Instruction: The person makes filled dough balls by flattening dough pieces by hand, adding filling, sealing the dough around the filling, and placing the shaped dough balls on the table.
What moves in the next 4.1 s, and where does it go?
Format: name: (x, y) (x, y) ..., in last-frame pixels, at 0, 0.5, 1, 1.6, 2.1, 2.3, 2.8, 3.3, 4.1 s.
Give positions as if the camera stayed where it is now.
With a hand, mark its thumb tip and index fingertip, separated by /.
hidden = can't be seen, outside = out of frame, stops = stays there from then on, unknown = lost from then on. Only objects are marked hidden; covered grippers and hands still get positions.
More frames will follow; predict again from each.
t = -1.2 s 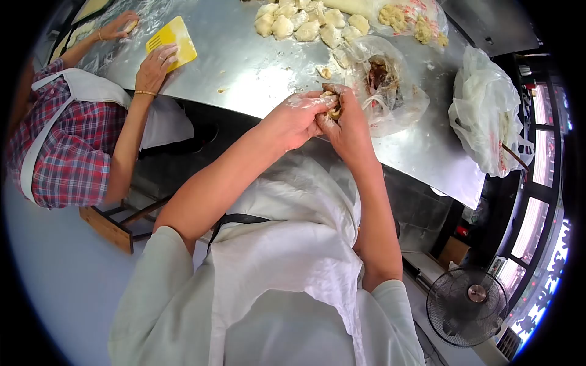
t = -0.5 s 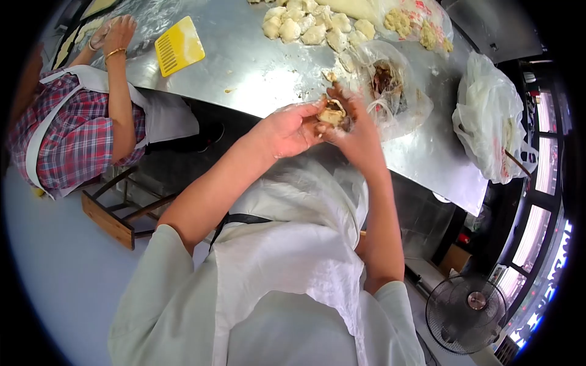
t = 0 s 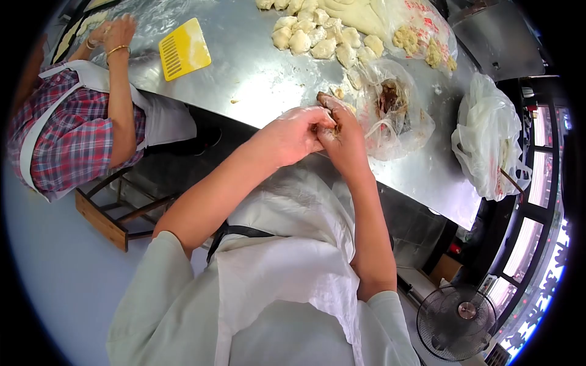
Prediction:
filled dough ball: (330, 128) (321, 102) (349, 120) (359, 137) (344, 132) (332, 127) (320, 126) (297, 98) (291, 89)
left hand: (320, 114)/(329, 115) (306, 99)/(322, 97) (331, 108)/(348, 109) (342, 113)/(362, 124) (329, 116)/(348, 132) (315, 113)/(339, 125) (309, 108)/(331, 106) (306, 98)/(302, 81) (244, 82)/(249, 76)
right hand: (317, 126)/(324, 98) (321, 89)/(318, 74) (346, 109)/(340, 101) (361, 117)/(348, 112) (342, 112)/(332, 107) (341, 115)/(331, 92) (334, 116)/(336, 90) (363, 109)/(373, 86) (285, 101)/(292, 79)

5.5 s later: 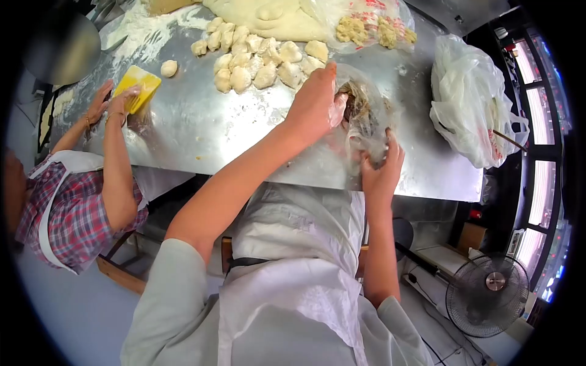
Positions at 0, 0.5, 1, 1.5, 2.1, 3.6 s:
clear plastic bag of dark filling: (363, 114) (393, 115) (400, 111) (396, 109) (387, 109) (387, 109)
floured dough piece: (307, 94) (307, 94) (307, 94) (307, 94) (307, 90) (333, 118)
left hand: (341, 96)/(334, 66) (370, 121)/(376, 92) (372, 125)/(383, 105) (373, 130)/(386, 105) (279, 148)/(278, 127) (290, 170)/(295, 151)
right hand: (368, 155)/(389, 130) (407, 134)/(422, 119) (447, 99)/(448, 96) (447, 121)/(452, 105) (308, 98)/(313, 80) (325, 123)/(336, 118)

